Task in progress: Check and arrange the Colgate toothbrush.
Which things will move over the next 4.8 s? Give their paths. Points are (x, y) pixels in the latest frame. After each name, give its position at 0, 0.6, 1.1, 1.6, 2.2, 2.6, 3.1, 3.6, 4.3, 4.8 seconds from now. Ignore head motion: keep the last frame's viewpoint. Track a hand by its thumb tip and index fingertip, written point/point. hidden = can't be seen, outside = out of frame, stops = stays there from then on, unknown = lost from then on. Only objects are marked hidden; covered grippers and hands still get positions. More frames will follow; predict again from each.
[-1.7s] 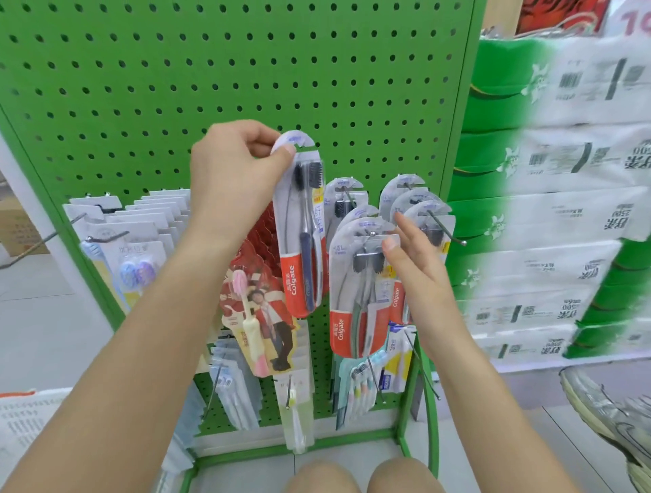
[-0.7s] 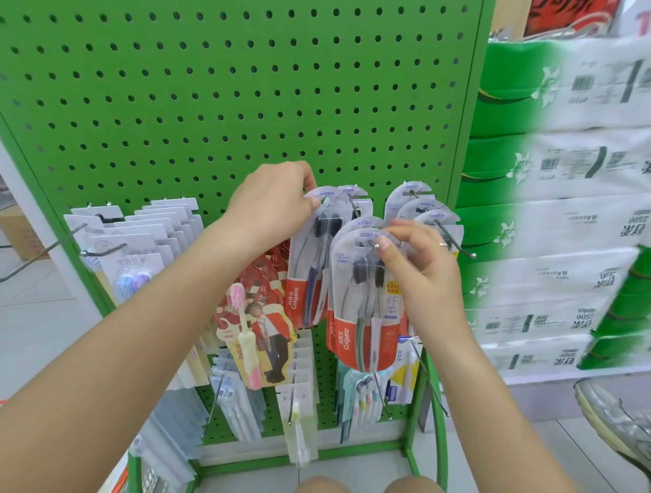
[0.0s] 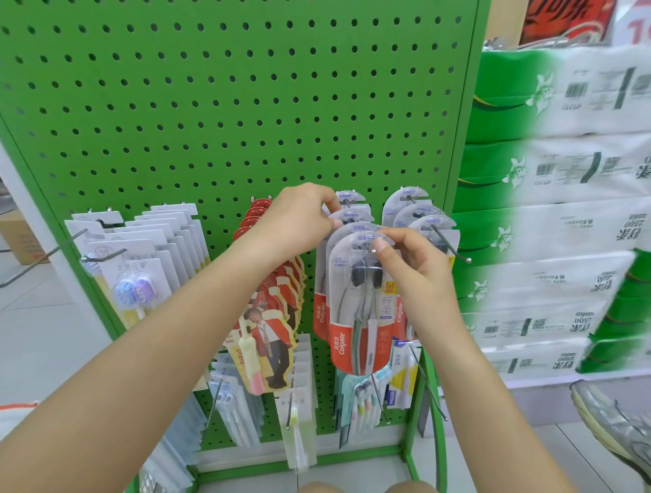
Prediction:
Colgate toothbrush twin pack (white and green): (349, 198) (349, 198) (334, 221) (312, 260) (277, 230) (351, 445) outside outside outside (363, 489)
Colgate toothbrush twin pack (green and lilac): (362, 303) (362, 304) (358, 307) (370, 307) (364, 286) (364, 258) stops
left hand: (342, 218)/(341, 217) (332, 191)/(334, 195) (346, 201)/(334, 204) (309, 187)/(297, 193) (233, 106)/(237, 126) (312, 295)/(315, 314) (349, 410)/(363, 421) (326, 413)/(333, 409) (357, 418)/(338, 407) (358, 478)/(371, 467)
right hand: (374, 241)/(368, 236) (375, 238)/(377, 210) (374, 236)/(369, 208) (369, 231)/(364, 216) (383, 234)/(393, 210) (381, 374)/(358, 373) (388, 430)/(381, 438) (367, 444)/(357, 445) (367, 449)/outside (384, 431)/(397, 400)

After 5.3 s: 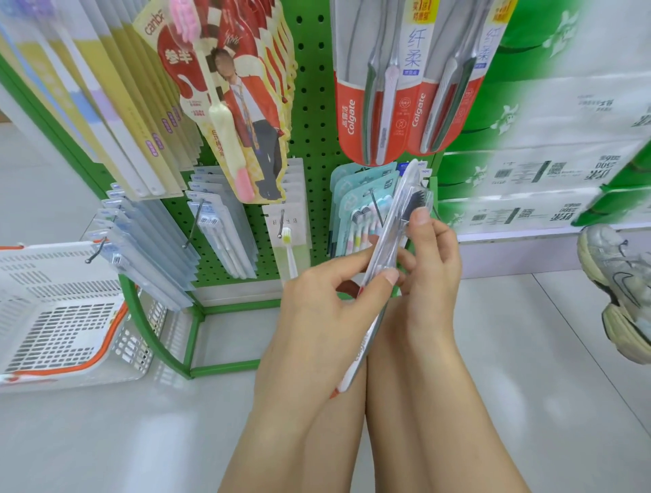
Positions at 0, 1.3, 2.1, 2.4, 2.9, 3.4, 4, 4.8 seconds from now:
Colgate toothbrush twin pack (white and green): (384, 269) (380, 245) (364, 253) (358, 256) (366, 270) (388, 218) (399, 228) outside
left hand: (399, 271)/(416, 253) (375, 273)/(353, 259) (373, 308)/(355, 263) (363, 275)/(345, 262) (367, 287)/(355, 283) (380, 269)/(376, 220) (374, 237)/(372, 216) outside
right hand: (409, 205)/(406, 220) (413, 229)/(389, 230) (385, 238)/(388, 223) (370, 249)/(378, 227) (393, 217)/(376, 224) (428, 207)/(404, 203) (431, 210)/(418, 205) outside

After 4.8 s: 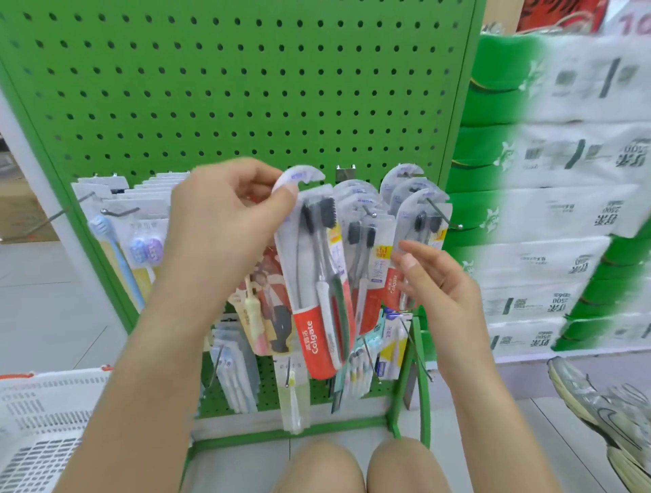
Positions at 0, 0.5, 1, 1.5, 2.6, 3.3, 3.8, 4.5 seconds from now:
Colgate toothbrush twin pack (white and green): (315, 272) (302, 195) (316, 226) (326, 201) (346, 166) hidden hidden hidden
Colgate toothbrush twin pack (white and green): (422, 234) (422, 234) (422, 234) (422, 234) (422, 234) (422, 234) (434, 267) (449, 360)
Colgate toothbrush twin pack (green and lilac): (364, 262) (358, 265) (356, 264) (350, 267) (345, 245) (349, 239) stops
left hand: (296, 183)/(299, 191) (289, 118)/(284, 126) (315, 171)/(314, 171) (332, 177)/(331, 173) (350, 149)/(341, 154) (405, 135)/(409, 147) (404, 194)/(420, 196) (411, 313)/(400, 293)
right hand: (404, 258)/(398, 243) (387, 217)/(389, 194) (381, 218)/(384, 196) (377, 229)/(388, 192) (350, 212)/(377, 176) (437, 245)/(452, 232) (458, 247)/(454, 246) (476, 311)/(465, 312)

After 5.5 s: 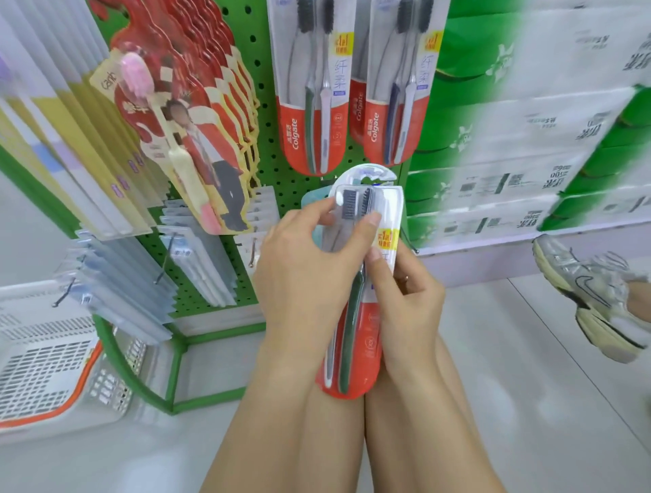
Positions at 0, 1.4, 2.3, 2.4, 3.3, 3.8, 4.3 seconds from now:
Colgate toothbrush twin pack (white and green): (361, 283) (388, 249) (347, 246) (348, 250) (347, 252) (368, 235) (355, 259)
left hand: (376, 207)/(342, 191) (380, 286)/(388, 259) (346, 277)/(331, 256) (355, 287)/(331, 256) (325, 277)/(332, 256) (340, 283)/(343, 251) (372, 295)/(354, 256)
right hand: (370, 250)/(365, 236) (421, 232)/(406, 240) (369, 251)/(352, 244) (369, 251)/(352, 247) (377, 250)/(373, 227) (353, 258)/(364, 223) (382, 250)/(359, 240)

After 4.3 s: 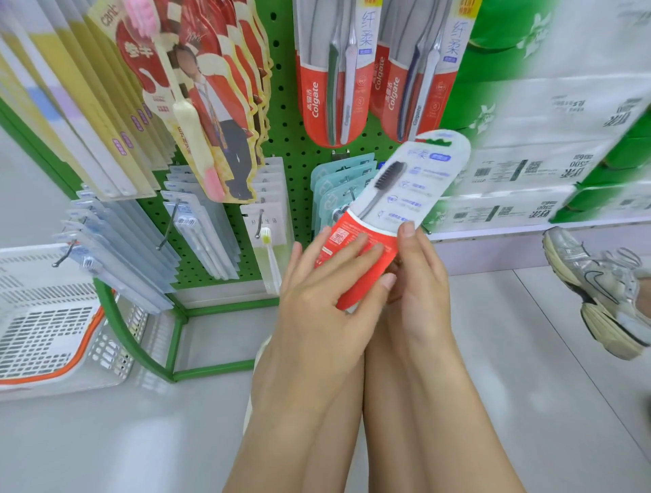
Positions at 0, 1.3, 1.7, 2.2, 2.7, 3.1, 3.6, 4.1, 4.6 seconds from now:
Colgate toothbrush twin pack (white and green): (384, 219) (393, 205) (403, 186) (462, 97) (473, 83) (461, 73) (460, 53) (457, 62) (460, 66)
Colgate toothbrush twin pack (navy and white): (424, 53) (424, 53) (424, 53) (424, 53) (424, 53) (424, 53) (424, 53) (430, 5) outside
left hand: (385, 271)/(368, 230) (377, 275)/(363, 231) (374, 252)/(367, 212) (480, 163)/(431, 64) (469, 121)/(491, 58) (461, 64)/(450, 13) outside outside outside
right hand: (397, 225)/(373, 215) (400, 202)/(386, 197) (443, 126)/(424, 132) (454, 58)/(471, 39) outside (516, 3)/outside outside (501, 8)/outside outside

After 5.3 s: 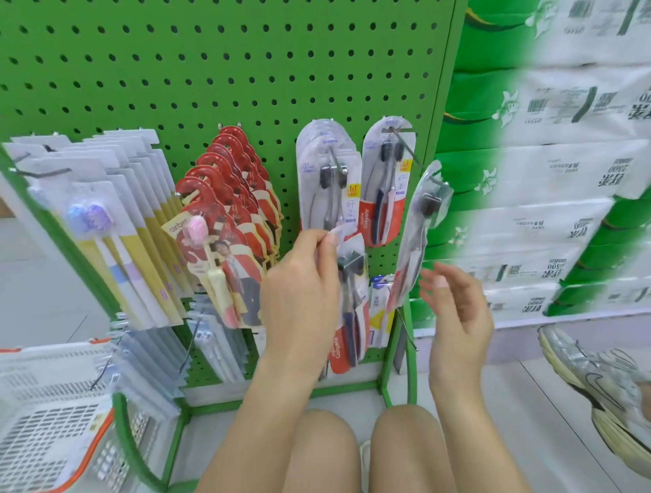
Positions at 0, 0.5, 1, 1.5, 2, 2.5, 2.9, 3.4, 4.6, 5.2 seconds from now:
Colgate toothbrush twin pack (navy and white): (346, 303) (326, 363) (348, 373) (344, 375) (352, 355) (377, 346) (368, 359) (356, 349) (336, 351) (333, 344)
left hand: (330, 232)/(335, 239) (287, 277)/(300, 285) (341, 319)/(324, 307) (336, 316)/(320, 306) (347, 346)/(334, 324) (356, 384)/(344, 410) (346, 401)/(356, 386) (330, 377)/(324, 352) (316, 383)/(330, 363) (313, 381)/(326, 363)
right hand: (436, 279)/(433, 263) (326, 336)/(322, 328) (349, 348)/(343, 326) (343, 357)/(335, 330) (364, 342)/(360, 319) (392, 330)/(399, 314) (393, 329)/(401, 315) (363, 333)/(348, 337) (351, 348)/(348, 338) (354, 346)/(338, 346)

